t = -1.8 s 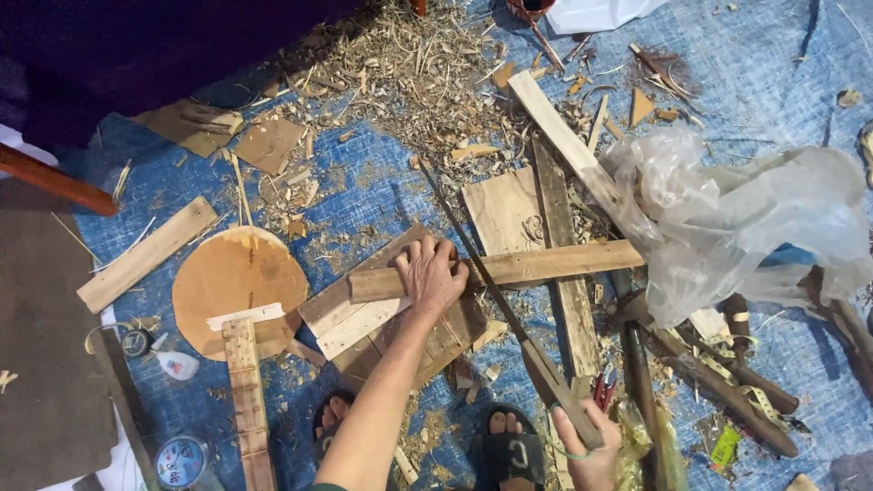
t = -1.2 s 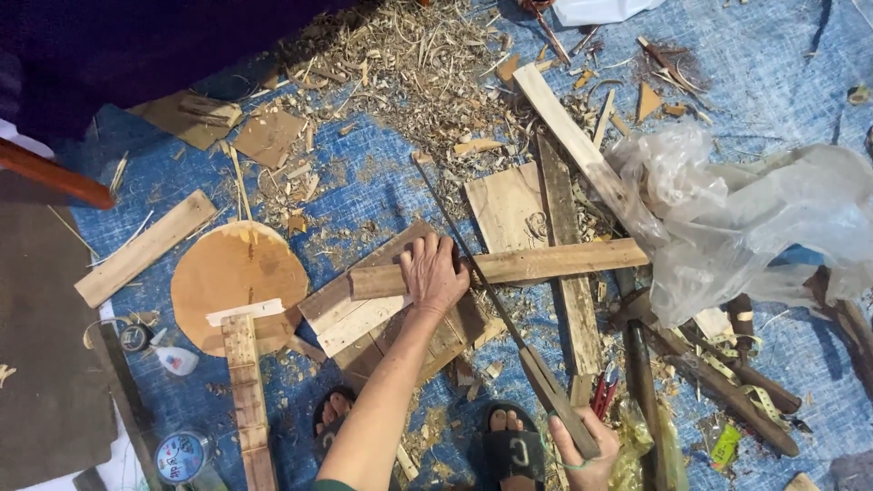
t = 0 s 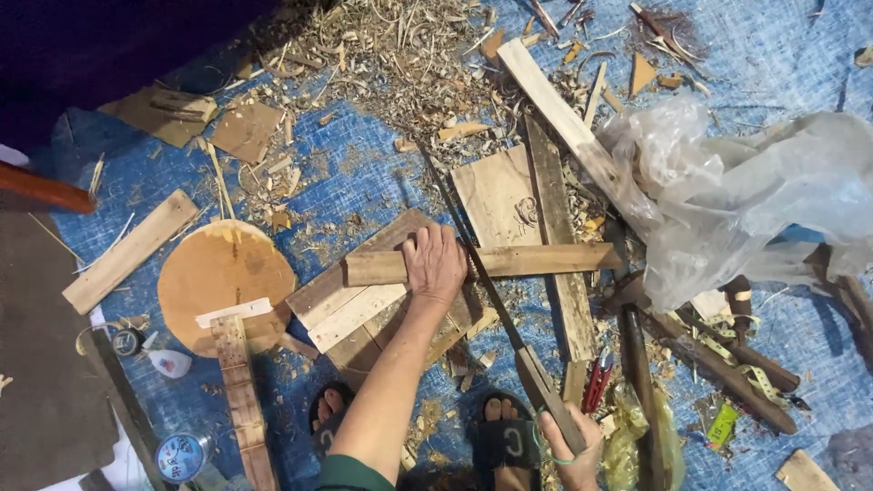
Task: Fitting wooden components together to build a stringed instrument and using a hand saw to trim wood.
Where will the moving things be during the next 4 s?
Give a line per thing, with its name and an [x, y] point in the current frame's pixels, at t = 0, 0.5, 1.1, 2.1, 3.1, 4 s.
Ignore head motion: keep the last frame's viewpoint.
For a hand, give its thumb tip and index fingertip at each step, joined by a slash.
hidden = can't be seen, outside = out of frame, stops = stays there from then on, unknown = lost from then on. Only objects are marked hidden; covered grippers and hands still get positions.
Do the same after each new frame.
hand saw with wooden handle: [501, 308] [494, 306] [482, 312] [492, 304] stops
long brown wooden slat: [483, 262] [485, 264] [473, 278] [477, 252] stops
left hand: [452, 245]/[449, 246] [450, 247]/[443, 247] [431, 258]/[416, 262] [439, 246]/[422, 235] [445, 247]/[425, 240] [437, 247]/[419, 239]
right hand: [543, 412]/[554, 434] [539, 410]/[557, 433] [534, 414]/[547, 435] [543, 407]/[551, 421] stops

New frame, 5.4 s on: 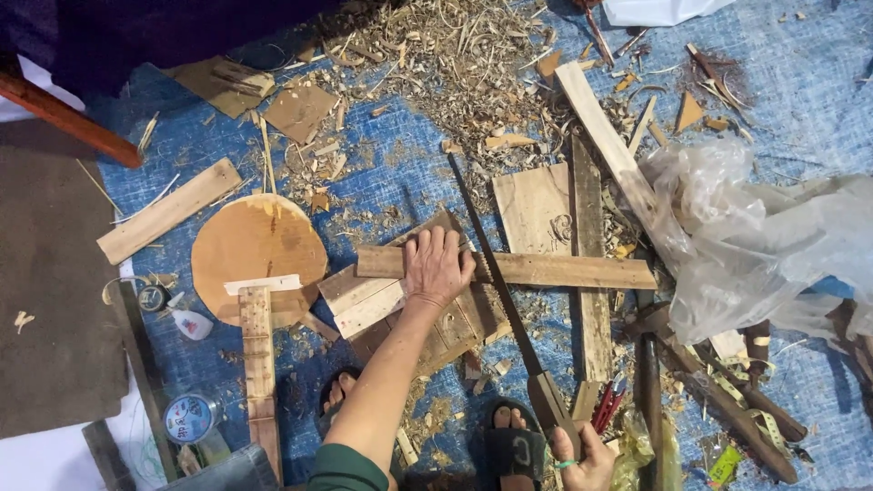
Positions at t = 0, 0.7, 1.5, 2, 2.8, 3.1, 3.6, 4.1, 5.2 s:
hand saw with wooden handle: [513, 314] [513, 326] [497, 290] [483, 269] [498, 291] [510, 314] [512, 316] [507, 307] [479, 259]
right hand: [557, 428]/[561, 444] [557, 433]/[562, 455] [542, 400]/[544, 411] [535, 379]/[535, 388] [546, 398]/[546, 406] [559, 424]/[560, 430] [558, 417]/[560, 415] [555, 412]/[558, 426] [530, 366]/[529, 371]

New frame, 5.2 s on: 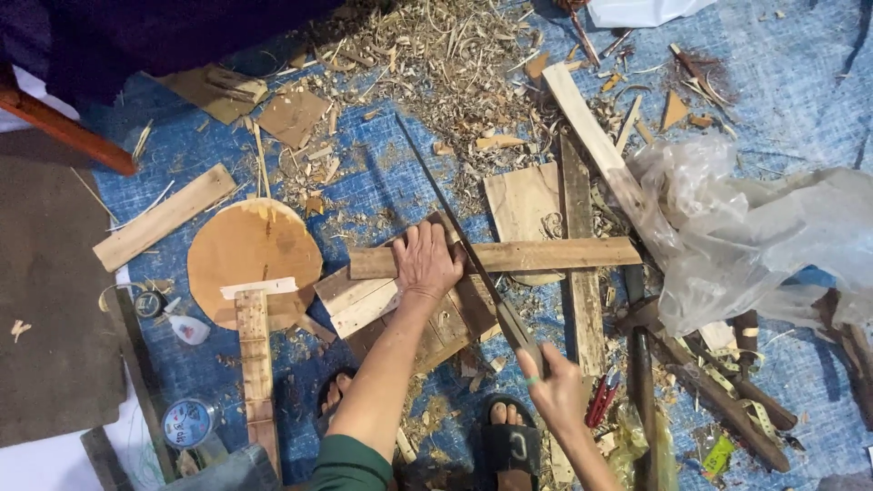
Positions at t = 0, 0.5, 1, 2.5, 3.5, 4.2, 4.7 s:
hand saw with wooden handle: [472, 256] [479, 266] [494, 293] [501, 307] [499, 300] [476, 259] [485, 278]
right hand: [525, 360]/[524, 365] [532, 372]/[532, 375] [539, 393]/[543, 403] [549, 411]/[545, 417] [550, 401]/[552, 403] [530, 362]/[533, 373] [539, 380]/[540, 379]

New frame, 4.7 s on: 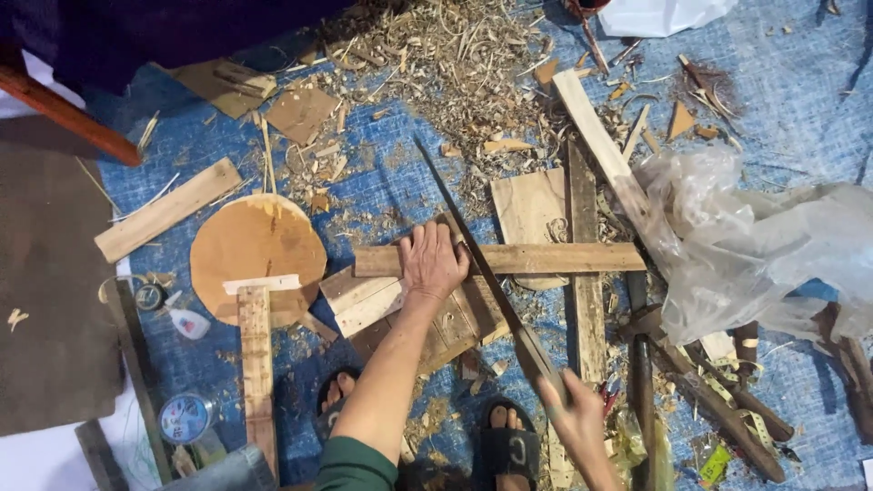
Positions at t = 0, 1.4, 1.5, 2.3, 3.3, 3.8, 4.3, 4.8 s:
hand saw with wooden handle: [491, 280] [492, 279] [512, 316] [492, 282] [503, 300] [511, 311] stops
right hand: [542, 384]/[543, 383] [542, 385]/[542, 394] [560, 421]/[558, 424] [540, 389]/[545, 382] [554, 404]/[552, 414] [565, 418]/[568, 416] [565, 419]/[567, 432] [561, 408]/[561, 411]

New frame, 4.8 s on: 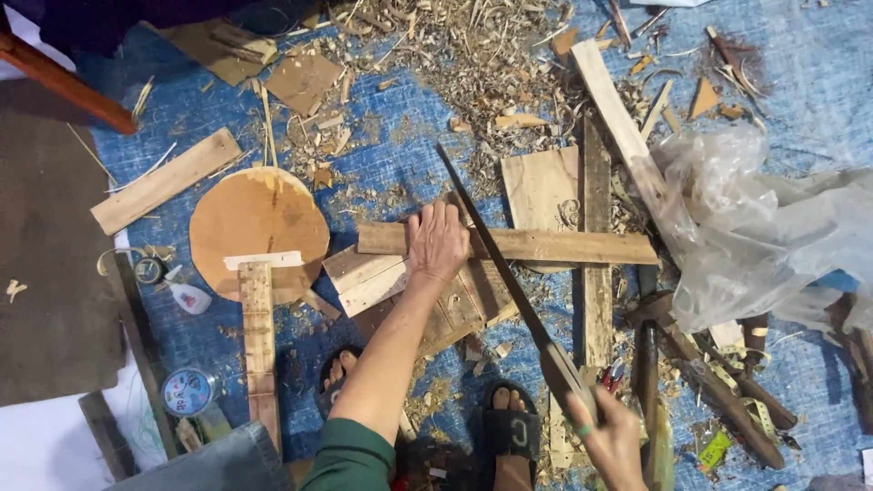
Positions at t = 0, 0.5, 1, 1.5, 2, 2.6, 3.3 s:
hand saw with wooden handle: [516, 292] [500, 270] [486, 239] [503, 272] [500, 292] [481, 258] [500, 287]
long brown wooden slat: [507, 244] [505, 238] [505, 235] [500, 221] [502, 243] [494, 241] [494, 238]
left hand: [455, 227]/[452, 227] [449, 225]/[448, 224] [448, 225]/[445, 222] [439, 222]/[439, 217] [442, 230]/[440, 229] stops
right hand: [567, 394]/[566, 397] [555, 377]/[567, 371] [538, 349]/[541, 365] [558, 379]/[562, 396] [551, 401]/[557, 420] [535, 362]/[537, 375] [552, 393]/[554, 406]

